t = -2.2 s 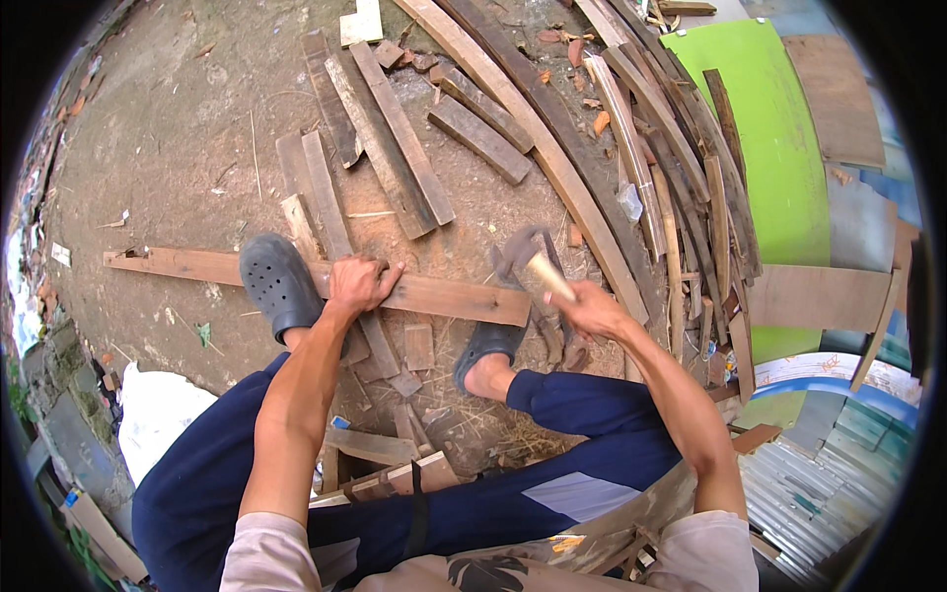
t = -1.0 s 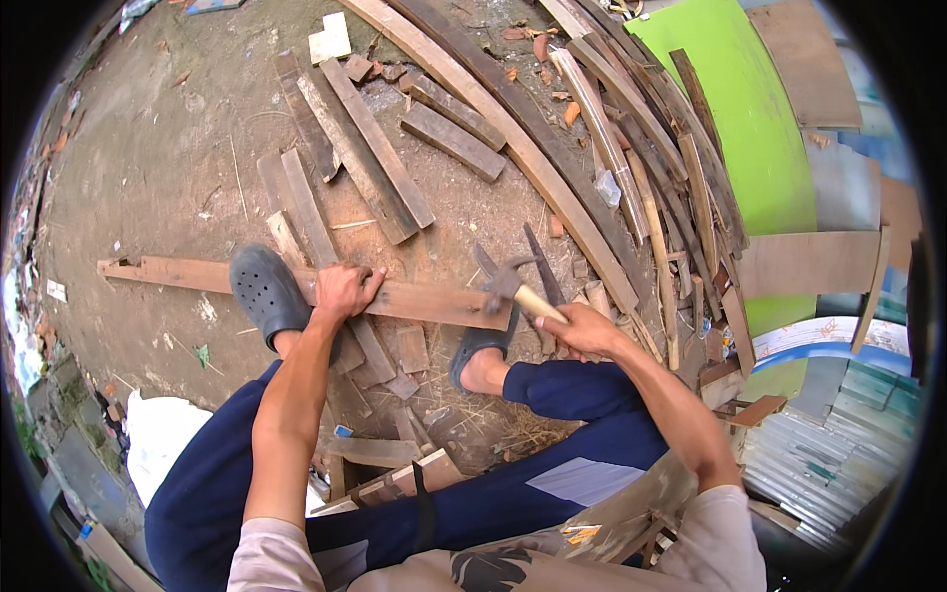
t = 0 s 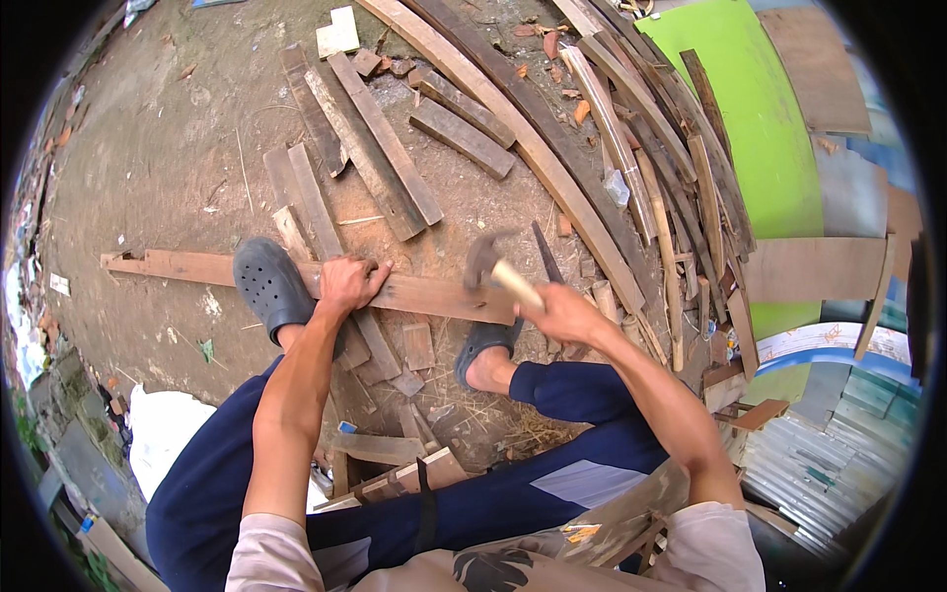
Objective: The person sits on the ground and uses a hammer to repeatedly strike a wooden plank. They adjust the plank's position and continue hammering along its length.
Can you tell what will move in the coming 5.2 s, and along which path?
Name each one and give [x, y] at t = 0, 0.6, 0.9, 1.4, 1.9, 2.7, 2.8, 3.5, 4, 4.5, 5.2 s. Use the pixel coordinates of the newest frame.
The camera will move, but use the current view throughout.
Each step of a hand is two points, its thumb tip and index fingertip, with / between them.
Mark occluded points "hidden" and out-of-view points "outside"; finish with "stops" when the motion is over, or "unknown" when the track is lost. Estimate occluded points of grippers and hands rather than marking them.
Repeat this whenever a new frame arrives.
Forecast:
claw hammer with wooden handle: [506, 277] [572, 282] [583, 274] [568, 279] [572, 271] [588, 279] [585, 278] [515, 283] [534, 277] stops
long reddish plank with notched end: [314, 280] [318, 279] [317, 295] [315, 298] [316, 298] [316, 294] [313, 299] [300, 302] [295, 306] [288, 286] [301, 313]
left hand: [390, 266]/[371, 272] [393, 304]/[368, 269] [381, 315]/[363, 276] [371, 315]/[366, 281] [380, 311]/[362, 276] [378, 310]/[361, 265] [380, 309]/[353, 264] [357, 321]/[330, 272] [364, 303]/[330, 297] [348, 290]/[324, 246] [328, 314]/[328, 273]
right hand: [513, 293]/[530, 300] [570, 327]/[574, 341] [575, 312]/[573, 328] [565, 320]/[568, 332] [567, 315]/[572, 329] [581, 322]/[582, 334] [579, 321]/[580, 335] [523, 326]/[536, 331] [541, 321]/[555, 325] [534, 318]/[551, 320] [533, 325]/[550, 328]

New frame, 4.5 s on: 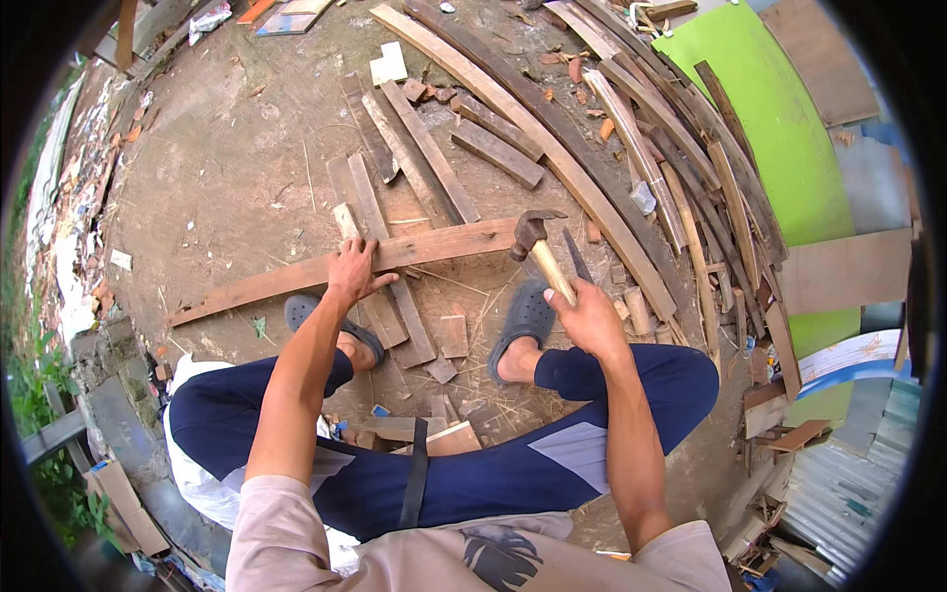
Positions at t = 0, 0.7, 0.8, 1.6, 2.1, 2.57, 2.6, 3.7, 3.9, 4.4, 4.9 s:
claw hammer with wooden handle: [543, 255] [541, 253] [539, 255] [525, 275] [521, 276] [523, 268] [524, 266] [531, 273] [532, 274] [537, 276] [522, 276]
long reddish plank with notched end: [340, 265] [347, 290] stops
small flat light-brown wood block: [453, 336] [453, 336] [453, 336] [450, 345] [454, 285] [459, 279] [459, 278] [467, 369] [478, 375] stops
small grey-brown wood block: [441, 370] [441, 370] [441, 370] [441, 370] [441, 370] [441, 370] [441, 370] [443, 370] [444, 370] [455, 357] [458, 283]
left hand: [394, 279]/[376, 241] [374, 302]/[377, 263] [406, 323]/[417, 296] [442, 373]/[452, 315] [451, 314]/[446, 252] [464, 313]/[447, 246] [464, 314]/[446, 246] [448, 390]/[471, 345] [439, 387]/[441, 350] [453, 373]/[453, 333] [461, 301]/[448, 263]
right hand: [549, 291]/[568, 299] [547, 294]/[566, 304] [544, 294]/[563, 304] [526, 307]/[543, 311] [528, 306]/[539, 305] [541, 298]/[548, 290] [544, 293]/[551, 284] [546, 301]/[558, 289] stops

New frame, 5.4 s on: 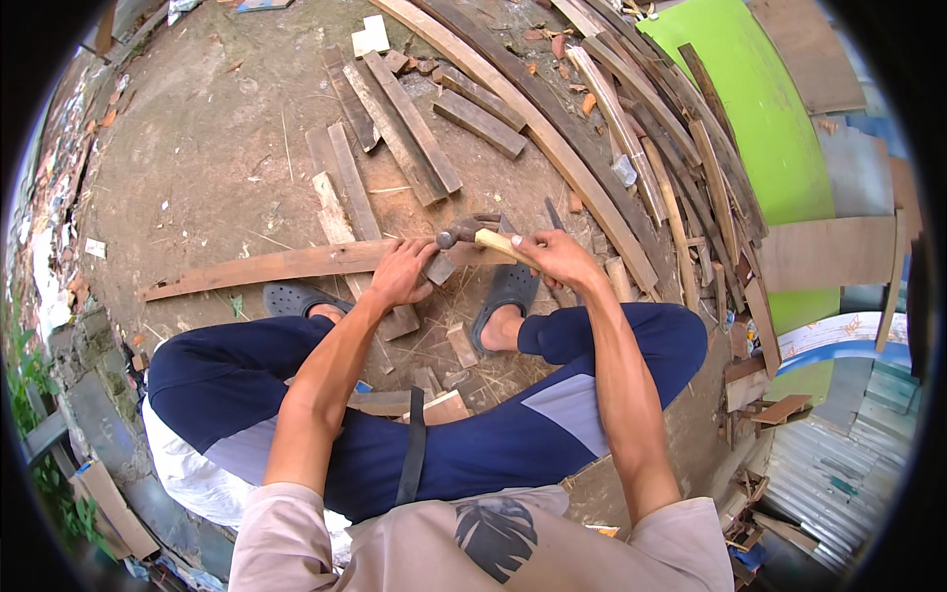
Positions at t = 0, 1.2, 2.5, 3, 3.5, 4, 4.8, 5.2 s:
claw hammer with wooden handle: [490, 238] [511, 223] [495, 238] [499, 240] [496, 246] [484, 242] [480, 238] [487, 241]
small flat light-brown wood block: [462, 345] [435, 262] [440, 253] [433, 247] stops
small grey-brown wood block: [442, 268] [429, 307] stops
left hand: [428, 288]/[438, 247] [427, 261]/[420, 242] [442, 275]/[427, 227] [431, 269]/[417, 226] stops
right hand: [515, 239]/[530, 262] [522, 246]/[546, 243] [500, 263]/[522, 247] [505, 256]/[513, 247] [506, 262]/[518, 246] [489, 260]/[518, 243] stops

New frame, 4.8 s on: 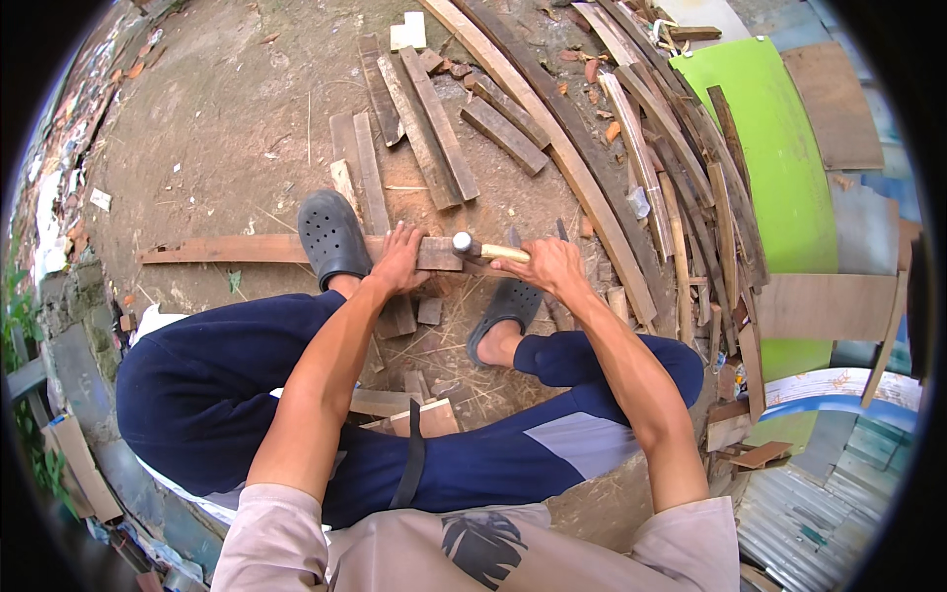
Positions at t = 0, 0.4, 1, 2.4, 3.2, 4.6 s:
claw hammer with wooden handle: [491, 250] [498, 254] [482, 256] [481, 258] [492, 257] [501, 266]
left hand: [428, 276]/[422, 231] [431, 275]/[425, 230] [434, 274]/[429, 229] [436, 275]/[434, 232] [444, 284]/[435, 243] [462, 297]/[435, 252]
right hand: [496, 267]/[530, 262] [500, 271]/[533, 263] [498, 261]/[528, 260] [498, 266]/[528, 262] [509, 264]/[545, 266] [506, 289]/[536, 283]

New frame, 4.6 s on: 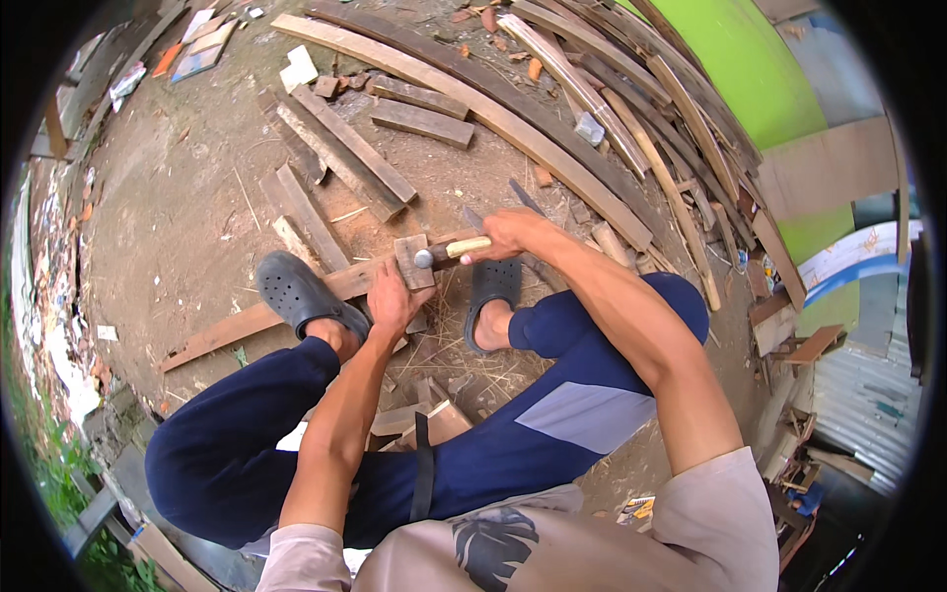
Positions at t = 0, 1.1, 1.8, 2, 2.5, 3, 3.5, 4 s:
claw hammer with wooden handle: [457, 249] [445, 270] [436, 260] [433, 252] [430, 251] [464, 238] [455, 248] [452, 247]
small flat light-brown wood block: [413, 262] [407, 271] [416, 265] [414, 265] [412, 261] [402, 251] [392, 241] [392, 241]
left hand: [437, 291]/[395, 258] [416, 290]/[396, 240] [426, 301]/[406, 243] [427, 299]/[397, 241] [424, 305]/[389, 238] [481, 259]/[470, 229] [482, 258]/[480, 247] [476, 260]/[477, 248]
right hand: [467, 270]/[501, 250] [472, 283]/[491, 274] [461, 284]/[484, 271] [469, 269]/[462, 248] [459, 258]/[461, 251] [463, 206]/[481, 223] [545, 173]/[502, 155] [551, 159]/[516, 133]

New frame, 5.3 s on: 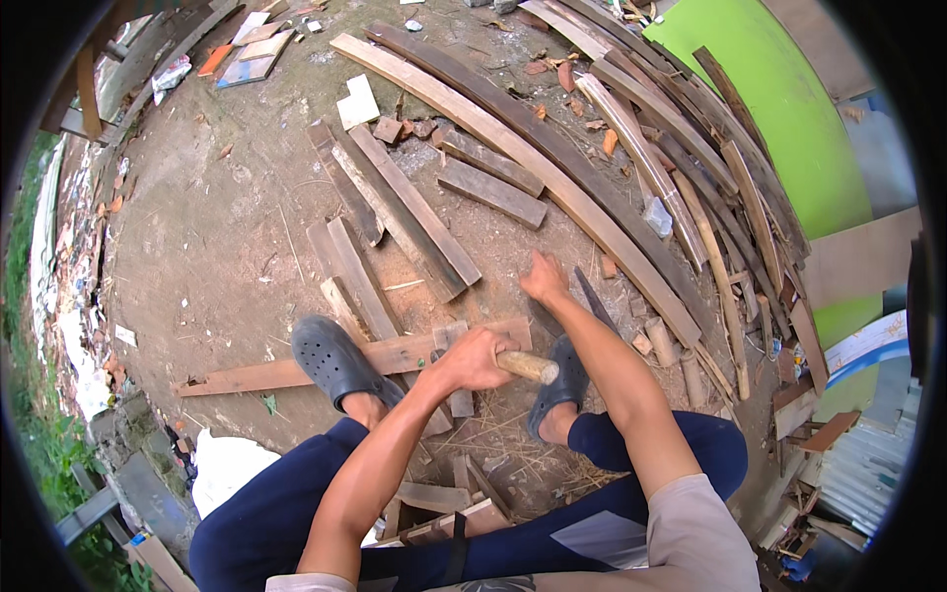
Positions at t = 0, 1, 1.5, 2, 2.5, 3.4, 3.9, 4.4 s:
claw hammer with wooden handle: [500, 360] [484, 352] [486, 345] [484, 315] [482, 305] [473, 312] [465, 306] [459, 312]
short thick wooden beam: [416, 203] [412, 191] [461, 212] [602, 326] [594, 383] [639, 429] [662, 430] [635, 425]
left hand: [514, 373]/[507, 366] [501, 363]/[495, 353] [501, 359]/[497, 347] [503, 332]/[496, 322] [514, 313]/[483, 311] [493, 326]/[481, 323] [480, 325]/[472, 319] [477, 330]/[470, 322]
right hand: [524, 278]/[536, 251] [453, 264]/[460, 229] [485, 242]/[506, 239] [572, 369]/[570, 353] [562, 392]/[550, 396] [581, 460]/[571, 438] [600, 443]/[582, 423] [554, 456]/[569, 416]

